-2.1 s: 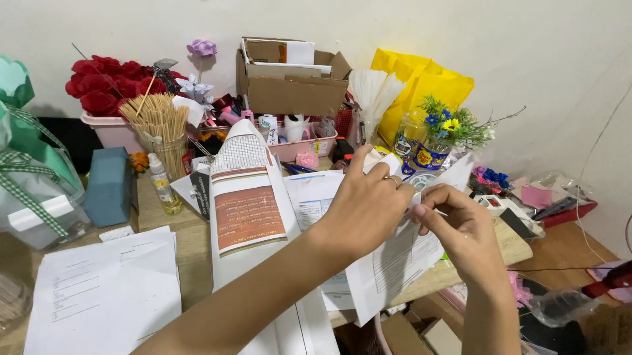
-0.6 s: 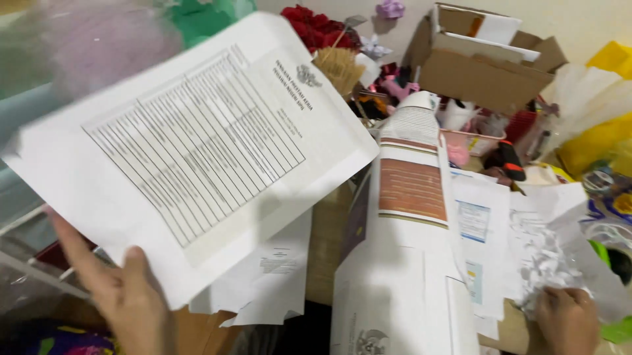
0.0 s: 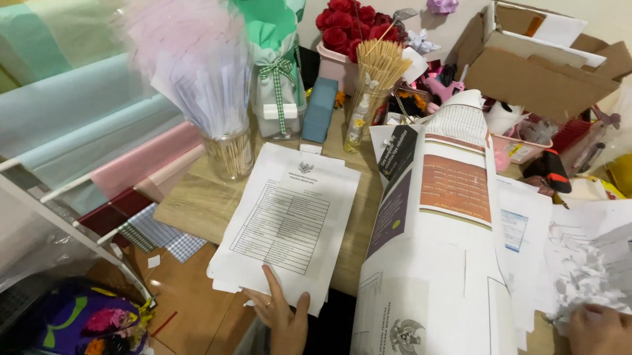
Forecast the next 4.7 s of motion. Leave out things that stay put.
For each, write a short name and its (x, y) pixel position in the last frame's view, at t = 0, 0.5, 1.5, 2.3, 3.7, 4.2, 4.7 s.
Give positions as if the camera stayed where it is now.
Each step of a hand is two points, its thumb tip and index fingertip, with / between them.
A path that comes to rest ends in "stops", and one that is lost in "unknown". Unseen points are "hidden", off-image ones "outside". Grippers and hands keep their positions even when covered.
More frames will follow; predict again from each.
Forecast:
paper-wrapped package: (439, 237) (439, 237) (448, 266) (434, 270) (438, 271) (435, 267) (432, 261)
sheet printed with table and dark slides: (400, 311) (400, 311) (413, 306) (395, 299) (399, 301) (401, 291) (403, 283)
left hand: (304, 292)/(263, 265) outside/(400, 266) outside outside outside outside outside
right hand: (591, 309)/(595, 302) (602, 291)/(605, 288) outside outside outside outside outside

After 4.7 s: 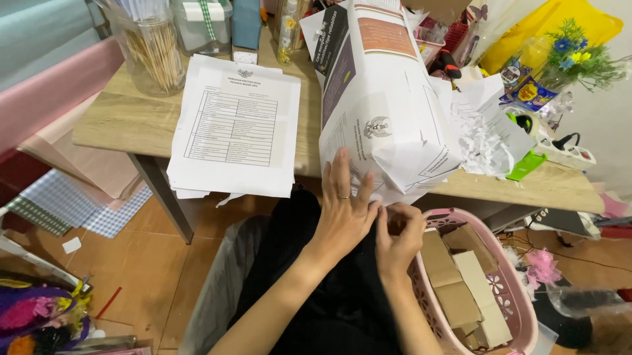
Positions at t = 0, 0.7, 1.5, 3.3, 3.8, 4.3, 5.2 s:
sheet printed with table and dark slides: (363, 133) (363, 136) (365, 136) hidden hidden (361, 144) (294, 176)
small curled paper strip: hidden hidden (377, 214) (596, 175) (519, 115) hidden hidden
left hand: (380, 195)/(377, 169) (377, 198)/(353, 164) (380, 200)/(353, 163) unknown
right hand: (385, 207)/(394, 208) (383, 211)/(388, 215) (371, 219)/(388, 219) outside/(618, 159) (515, 119)/(524, 113) (468, 156)/(465, 158) (421, 160)/(429, 126)

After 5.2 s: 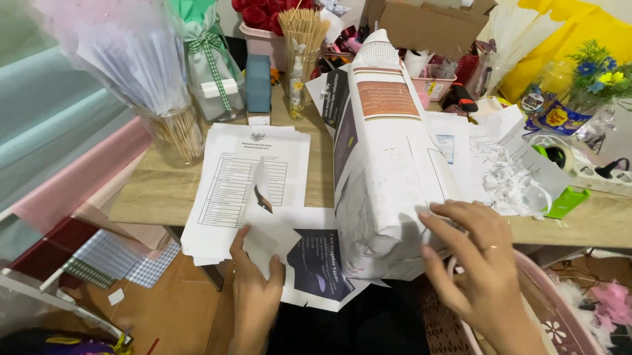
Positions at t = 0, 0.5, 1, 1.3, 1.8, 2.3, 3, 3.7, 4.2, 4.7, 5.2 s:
paper-wrapped package: (390, 163) (397, 169) (440, 165) (441, 180) (446, 181) (441, 175) stops
sheet printed with table and dark slides: (301, 251) (308, 267) (298, 257) (288, 248) (275, 242) (223, 251) (331, 229) (390, 209) (332, 180) (281, 154) (232, 113)
left hand: (273, 260)/(246, 226) (265, 266)/(234, 229) (255, 262)/(240, 233) (244, 263)/(231, 239) (234, 256)/(228, 247) (192, 257)/(186, 261) (395, 327)/(381, 257) (341, 249)/(372, 239) unknown
right hand: (422, 247)/(425, 214) (406, 261)/(457, 236) (520, 231)/(533, 227) (519, 241)/(521, 229) (391, 251)/(385, 234) (386, 272)/(373, 236) (412, 260)/(417, 272) (505, 230)/(501, 236) (539, 182)/(544, 177) (504, 195)/(501, 195) (455, 182)/(444, 188)

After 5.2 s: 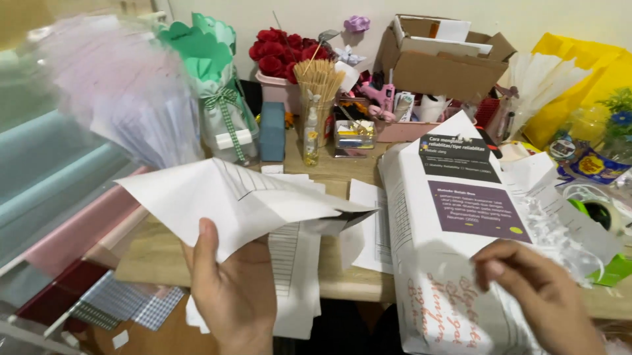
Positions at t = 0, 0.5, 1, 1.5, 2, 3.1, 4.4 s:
sheet printed with table and dark slides: (237, 202) (213, 251) (228, 223) (261, 252) (260, 243) (266, 243) (274, 258)
left hand: (203, 225)/(184, 187) (174, 315)/(161, 278) (156, 329)/(160, 284) (266, 283)/(258, 261) (275, 273)/(258, 252) (281, 279)/(246, 261) (516, 354)/(526, 297)
right hand: (488, 265)/(475, 269) (335, 182)/(316, 174) (295, 174)/(320, 153) (310, 221)/(313, 188) (260, 239)/(262, 219) (282, 215)/(288, 196) outside

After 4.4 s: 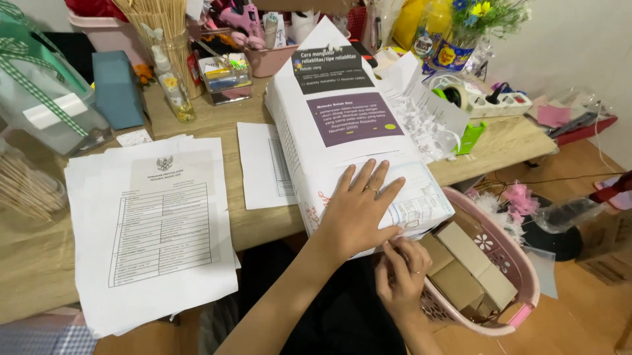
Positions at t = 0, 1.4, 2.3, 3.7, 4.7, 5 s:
thin torn paper strip: hidden hidden (364, 251) (403, 246) (504, 214) (453, 135)
left hand: (401, 228)/(400, 178) (405, 224)/(401, 182) (353, 271)/(362, 251) (367, 252)/(368, 252) (371, 265)/(371, 266) (370, 283)/(369, 284)
right hand: (387, 255)/(386, 245) (362, 271)/(377, 260) (368, 255)/(370, 269) (428, 254)/(432, 257) (512, 215)/(515, 218) (451, 143)/(454, 144)

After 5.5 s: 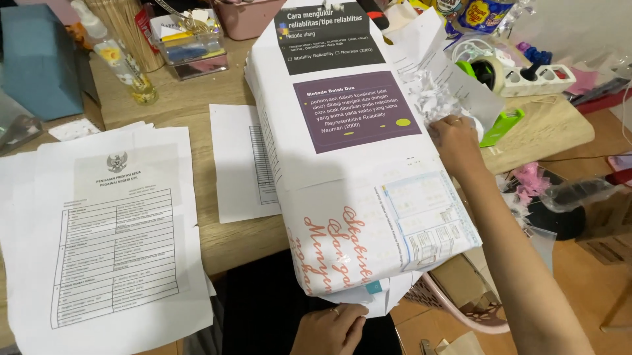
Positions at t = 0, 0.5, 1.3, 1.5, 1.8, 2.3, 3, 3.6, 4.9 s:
thin torn paper strip: hidden hidden hidden hidden hidden hidden (440, 304) (509, 284) (470, 132)
left hand: (358, 317)/(359, 314) (354, 352)/(372, 345) (398, 276)/(434, 225) (397, 273)/(432, 225) (400, 273)/(432, 229) (429, 310)/(447, 299) (430, 306)/(443, 295) (423, 304)/(443, 297) (320, 341)/(349, 345)
right hand: (427, 138)/(431, 122) (522, 203)/(522, 202) (413, 281)/(419, 278) (404, 281)/(411, 282) (435, 289)/(434, 287) (471, 302)/(470, 296) (441, 308)/(436, 307) (536, 295)/(541, 296) (470, 141)/(471, 133)

